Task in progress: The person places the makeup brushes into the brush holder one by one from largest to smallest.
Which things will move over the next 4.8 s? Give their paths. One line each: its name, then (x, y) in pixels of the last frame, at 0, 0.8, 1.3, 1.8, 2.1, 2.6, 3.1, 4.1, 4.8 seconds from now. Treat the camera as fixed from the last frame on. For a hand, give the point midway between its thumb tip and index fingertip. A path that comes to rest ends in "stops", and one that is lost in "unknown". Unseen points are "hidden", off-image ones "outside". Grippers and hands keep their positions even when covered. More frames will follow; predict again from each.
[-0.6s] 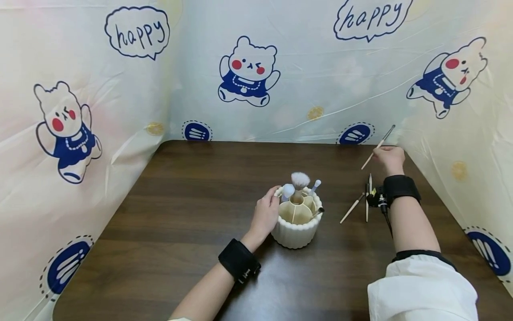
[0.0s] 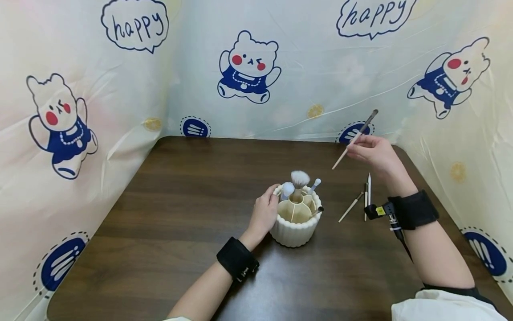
cream-handled brush with dark tip: (355, 139) (328, 181) (320, 195) (317, 198) (320, 198) stops
right hand: (344, 146) (311, 193) (303, 207) (303, 207) (303, 207) (302, 208) (303, 208) (317, 218) (309, 215)

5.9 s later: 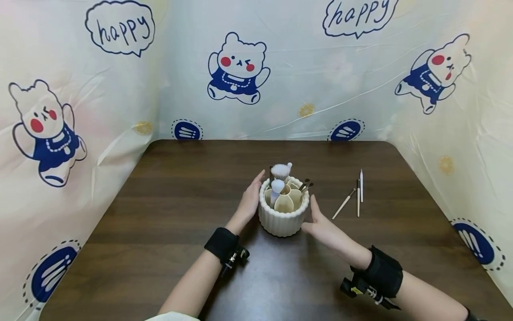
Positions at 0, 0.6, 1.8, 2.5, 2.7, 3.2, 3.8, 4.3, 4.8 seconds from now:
right hand: (302, 210) (297, 210) (296, 208) (299, 203) (298, 207) (296, 205) (307, 189) (339, 173) (347, 187)

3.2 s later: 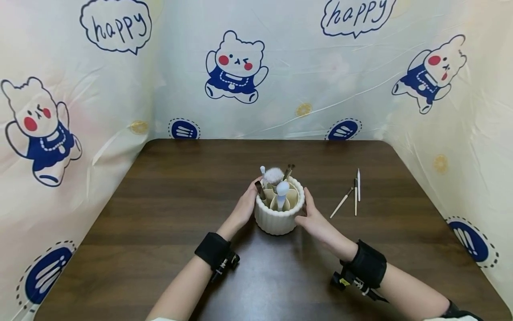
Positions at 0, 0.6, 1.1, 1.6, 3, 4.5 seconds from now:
cream-handled brush with dark tip: (342, 202) (342, 202) (342, 202) (342, 202) (340, 203) (358, 139)
right hand: (294, 204) (305, 188) (337, 172) (344, 186) (340, 190) (358, 127)

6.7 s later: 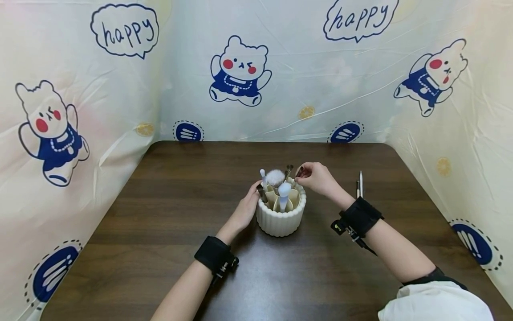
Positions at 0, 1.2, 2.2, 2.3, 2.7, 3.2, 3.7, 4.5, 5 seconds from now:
slim cream-handled brush with dark tip: (358, 190) (358, 190) (358, 190) (358, 190) (358, 190) (361, 201) (359, 201) (368, 183) (369, 161)
right hand: (290, 179) (297, 178) (354, 181) (354, 183) (353, 185) (351, 187) (352, 189) (369, 168) (367, 148)

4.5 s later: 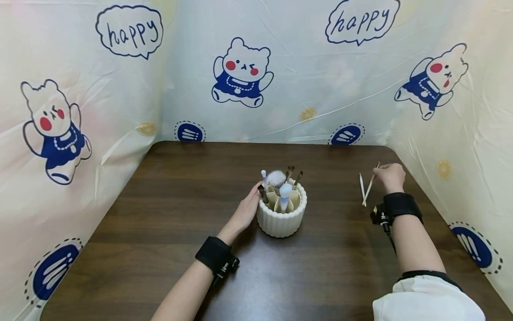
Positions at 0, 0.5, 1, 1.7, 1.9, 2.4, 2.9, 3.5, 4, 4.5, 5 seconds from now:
slim cream-handled brush with dark tip: (371, 182) (369, 161) (348, 153) (317, 161) (313, 163) (303, 176) (301, 178) (299, 180) stops
right hand: (370, 170) (368, 150) (348, 142) (316, 153) (312, 155) (301, 168) (295, 180) (291, 185) (291, 181) (322, 149) (358, 156)

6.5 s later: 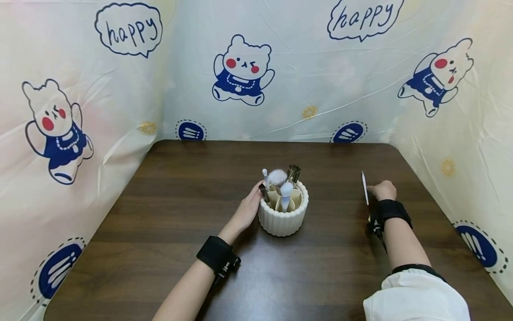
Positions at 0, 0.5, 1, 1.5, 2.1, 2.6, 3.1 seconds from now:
thin white makeup brush: (365, 188) (365, 188) (365, 188) (367, 187) (379, 185) (378, 164) (356, 145)
right hand: (367, 189) (364, 186) (360, 187) (363, 188) (371, 183) (372, 159) (351, 139)

